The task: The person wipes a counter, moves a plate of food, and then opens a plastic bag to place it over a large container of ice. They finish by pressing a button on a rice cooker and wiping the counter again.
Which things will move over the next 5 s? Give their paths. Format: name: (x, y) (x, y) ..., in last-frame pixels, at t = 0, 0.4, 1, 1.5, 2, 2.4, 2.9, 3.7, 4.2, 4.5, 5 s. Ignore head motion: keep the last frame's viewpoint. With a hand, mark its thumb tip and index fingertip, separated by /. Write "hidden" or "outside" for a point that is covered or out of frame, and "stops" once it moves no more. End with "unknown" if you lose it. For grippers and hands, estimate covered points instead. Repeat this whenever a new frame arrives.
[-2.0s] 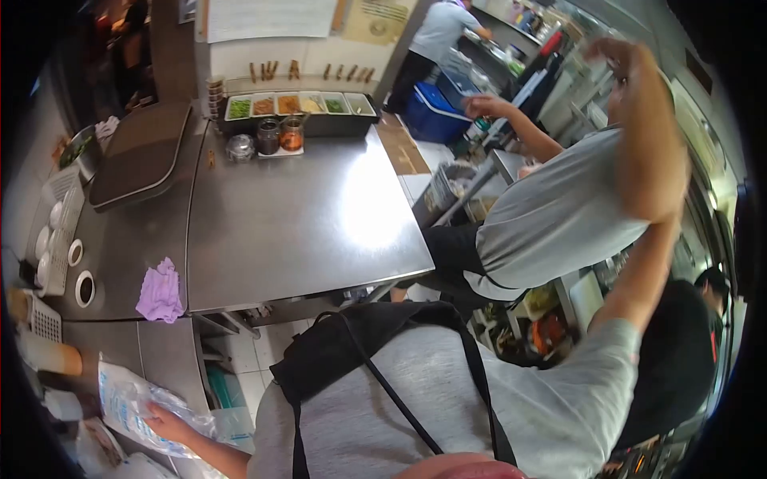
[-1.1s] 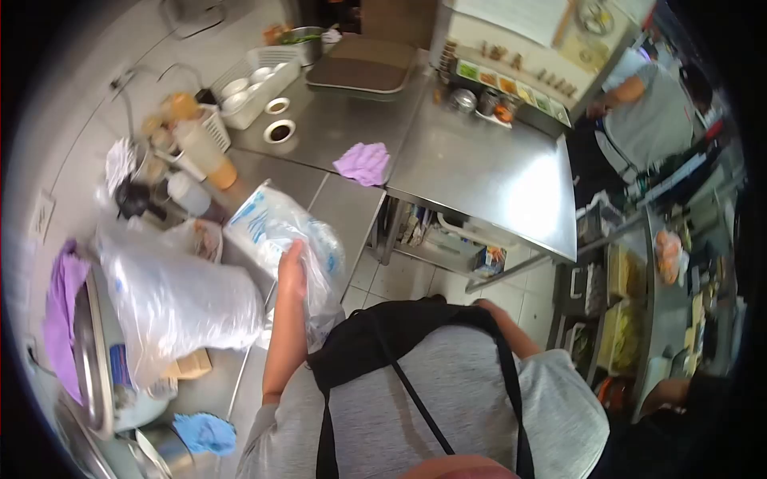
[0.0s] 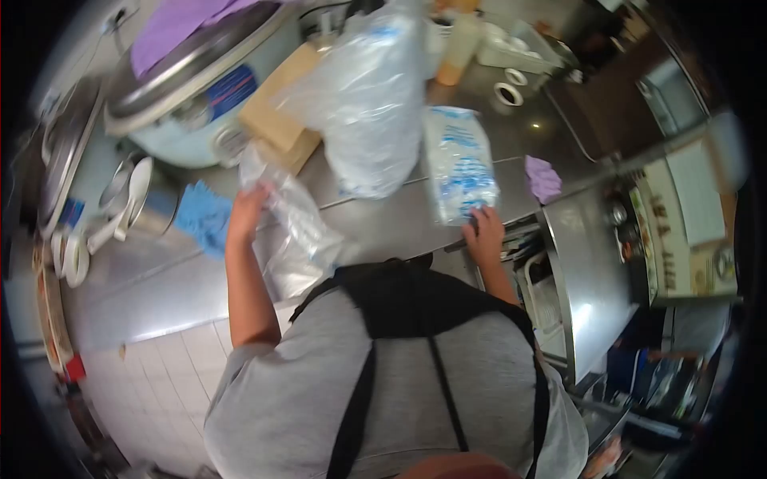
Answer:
blue-printed pack of plastic bags: (460, 165) (466, 170) (481, 170) stops
clear plastic bag: (294, 228) (305, 216) (341, 231) (372, 218) (424, 210) (418, 222) (407, 229) (436, 248) (413, 215) (458, 229) (396, 220)
small purple cloth: (542, 178) (542, 178) (545, 178) (523, 186) stops
left hand: (266, 191)/(274, 189) (277, 193)/(281, 183) (338, 192)/(338, 188) (385, 187)/(385, 180) (410, 201)/(410, 202) (397, 205)/(392, 209) (379, 212)/(381, 215) (430, 231)/(441, 220) (392, 163)/(383, 165) (393, 193)/(384, 194) (321, 121)/(332, 141)
right hand: (468, 226)/(476, 210) (488, 219)/(495, 209) (540, 195)/(539, 190) (497, 202)/(508, 185) (457, 218)/(459, 215) (458, 227)/(458, 228) (451, 224)/(446, 218) (444, 239)/(447, 221) (462, 232)/(461, 232) (543, 240)/(539, 243) (456, 225)/(456, 235)

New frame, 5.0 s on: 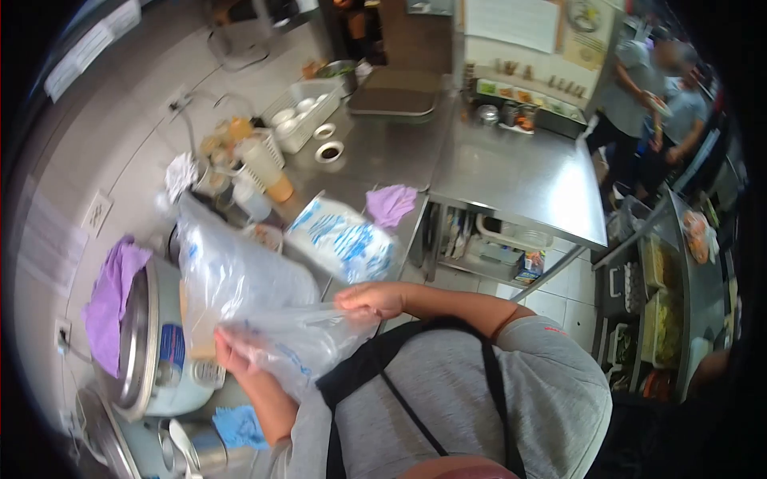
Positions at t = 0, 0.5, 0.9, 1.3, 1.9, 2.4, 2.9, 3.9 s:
clear plastic bag: (302, 341) (230, 311) (225, 263) (260, 268) (258, 285) (262, 297) stops
left hand: (215, 330)/(228, 337) (181, 351)/(175, 315) (209, 322)/(214, 296) (256, 317)/(263, 303) (259, 338)/(266, 324) (273, 332)/(280, 319) (267, 339)/(277, 327) (281, 333)/(283, 323)
right hand: (341, 303)/(348, 308) (258, 213)/(246, 228) (238, 239)/(241, 234) (291, 268)/(295, 269) (319, 283)/(324, 290) (331, 303)/(329, 300) (333, 294)/(330, 297) (330, 298)/(320, 295)

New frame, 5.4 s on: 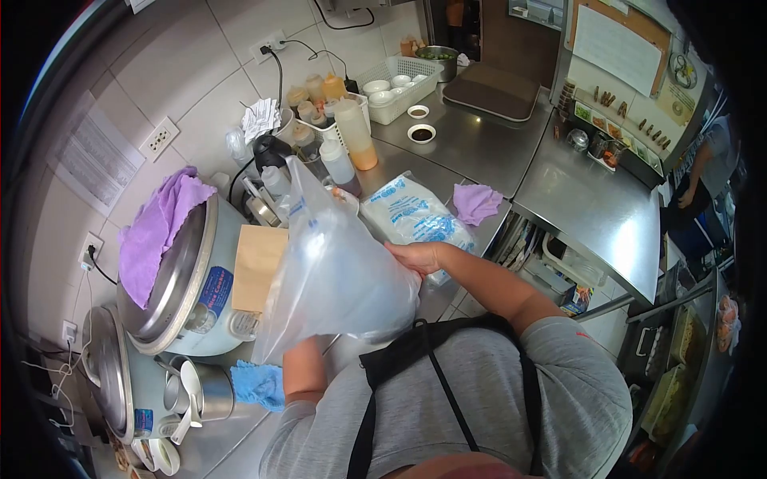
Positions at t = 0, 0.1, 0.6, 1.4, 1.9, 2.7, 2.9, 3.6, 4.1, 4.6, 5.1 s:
blue-printed pack of plastic bags: (418, 220) (418, 220) (418, 220) (418, 220) (420, 217) (463, 191) (458, 203) stops
tall stack wrapped in plastic bags: (350, 275) (351, 273) hidden hidden (356, 232) (400, 180) (405, 170) (391, 170) stops
clear plastic bag: (336, 271) (337, 269) (341, 270) (341, 243) (342, 225) (386, 167) (395, 156) (382, 151) stops
clear plastic bag: hidden hidden hidden hidden hidden hidden (453, 254) (460, 242) (445, 245) (429, 260) (451, 288)
right hand: (385, 244)/(380, 276) (380, 256)/(383, 277) (382, 240)/(381, 244) (477, 261)/(477, 262) (431, 238)/(424, 218) (444, 234)/(449, 235) (440, 249)/(445, 251) (481, 232)/(479, 220) (473, 247)/(487, 185) (451, 252)/(445, 254) (448, 271)/(441, 256)

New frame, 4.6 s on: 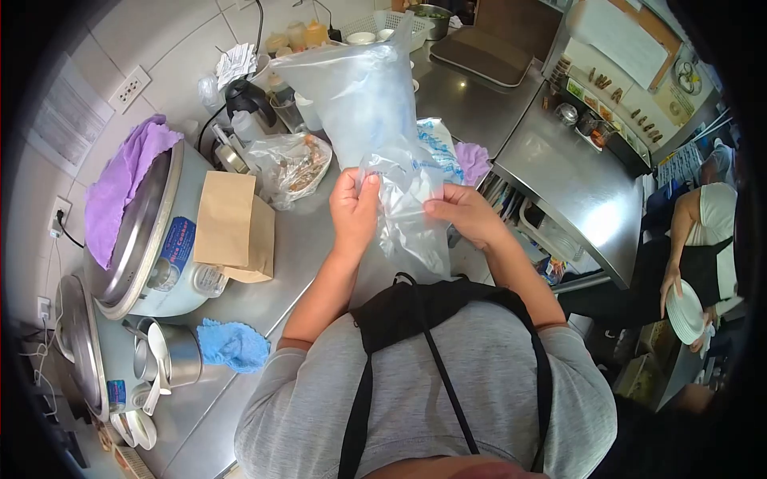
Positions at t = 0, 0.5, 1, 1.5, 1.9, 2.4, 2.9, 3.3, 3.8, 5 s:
blue-printed pack of plastic bags: (436, 150) (436, 150) (436, 150) (436, 150) (436, 150) (436, 150) (436, 150) (436, 150) (436, 150) (429, 164)
tall stack wrapped in plastic bags: (372, 108) (372, 108) (372, 108) (372, 108) (372, 108) (372, 108) (372, 108) (372, 108) (346, 137) (330, 154)
clear plastic bag: (405, 210) (433, 241) (432, 219) (379, 221) (388, 160) (333, 83) (369, 108) (358, 128) (343, 132) (324, 144)
left hand: (371, 176)/(375, 178) (428, 220)/(430, 198) (330, 179)/(339, 182) (294, 168)/(297, 174) (282, 176)/(317, 188) (331, 100)/(341, 100) (347, 142)/(359, 140) (332, 164)/(347, 160) (322, 191)/(331, 187) (313, 206)/(314, 202)
right hand: (429, 203)/(423, 205) (426, 222)/(418, 206) (490, 172)/(487, 177) (436, 207)/(436, 221) (440, 69)/(418, 74) (409, 70)/(389, 78) (403, 136)/(395, 142) (392, 146)/(384, 150) (394, 176)/(386, 176) (453, 223)/(449, 206)

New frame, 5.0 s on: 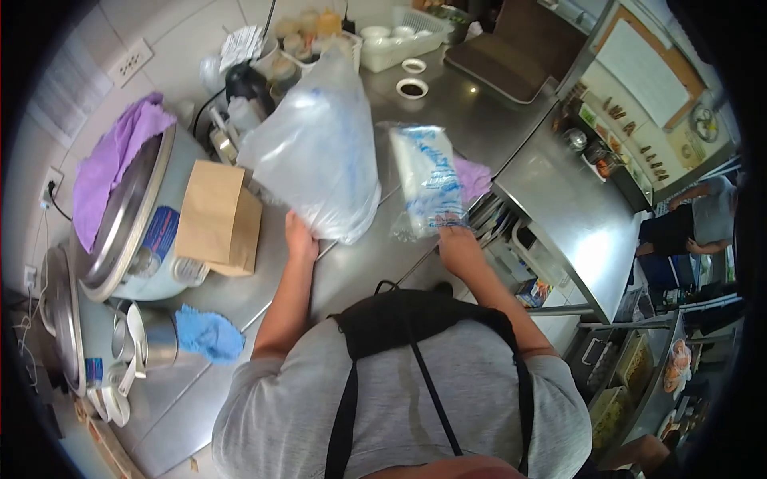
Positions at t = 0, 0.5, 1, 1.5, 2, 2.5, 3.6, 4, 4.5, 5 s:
blue-printed pack of plastic bags: (425, 177) (427, 176) (443, 180) (439, 198) (424, 178) (440, 151) (440, 143) (436, 148) (432, 149) (451, 144)
clear plastic bag: hidden hidden hidden (402, 256) (423, 254) (425, 221) (416, 227) (418, 236) (417, 238) (422, 213)
wooden clothespin: (556, 125) (556, 125) (556, 125) (556, 125) (556, 125) (556, 125) (575, 117) (609, 98) hidden hidden
left hand: (301, 206)/(303, 202) (304, 224)/(309, 225) (402, 246)/(411, 242) (387, 221)/(403, 216) (401, 214)/(406, 220) (413, 185)/(416, 190) (398, 187)/(398, 187) (392, 191)/(390, 191) (392, 196)/(386, 195) (405, 185)/(407, 195)
right hand: (442, 241)/(441, 223) (449, 218)/(455, 221) (420, 236)/(424, 235) (395, 299)/(400, 298) (449, 286)/(449, 275) (535, 193)/(539, 187) (577, 128)/(577, 128) (614, 105)/(614, 105) (608, 92)/(608, 91) (539, 154)/(535, 150)

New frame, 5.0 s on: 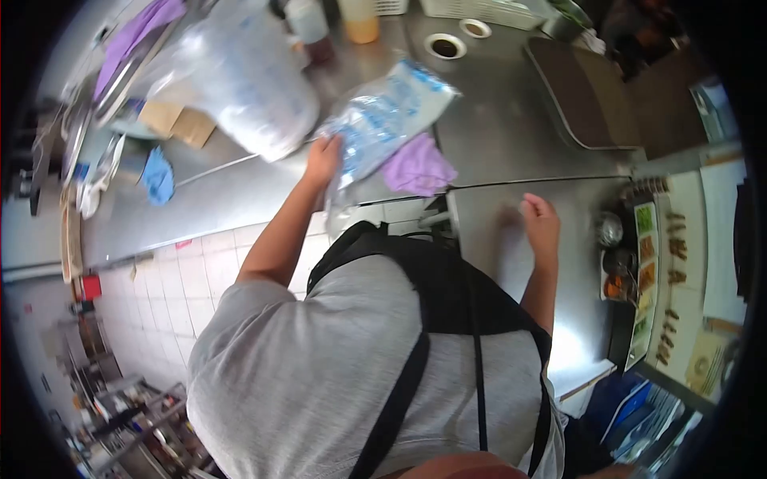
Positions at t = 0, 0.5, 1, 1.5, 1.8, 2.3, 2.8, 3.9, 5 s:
blue-printed pack of plastic bags: (386, 117) (329, 125) (310, 129) stops
clear plastic bag: (342, 174) (268, 188) (178, 177) (191, 183) (199, 175) (157, 128) (138, 144) (118, 131) (268, 73)
small purple cloth: (418, 166) (413, 161) (369, 162) stops
left hand: (338, 138)/(339, 148) (239, 159)/(249, 156) (161, 162)/(178, 145) (174, 156)/(200, 157) (198, 188)/(209, 187) (146, 121)/(156, 112) (154, 165)/(172, 157) (81, 104)/(83, 94) (214, 116)/(229, 112)
right hand: (528, 204)/(531, 196) (422, 175)/(428, 164) (232, 168)/(243, 155) (207, 158)/(219, 149) (204, 138)/(209, 121) (168, 183)/(192, 148) (185, 167)/(185, 164) (188, 11)/(171, 26) (297, 122)/(289, 114)

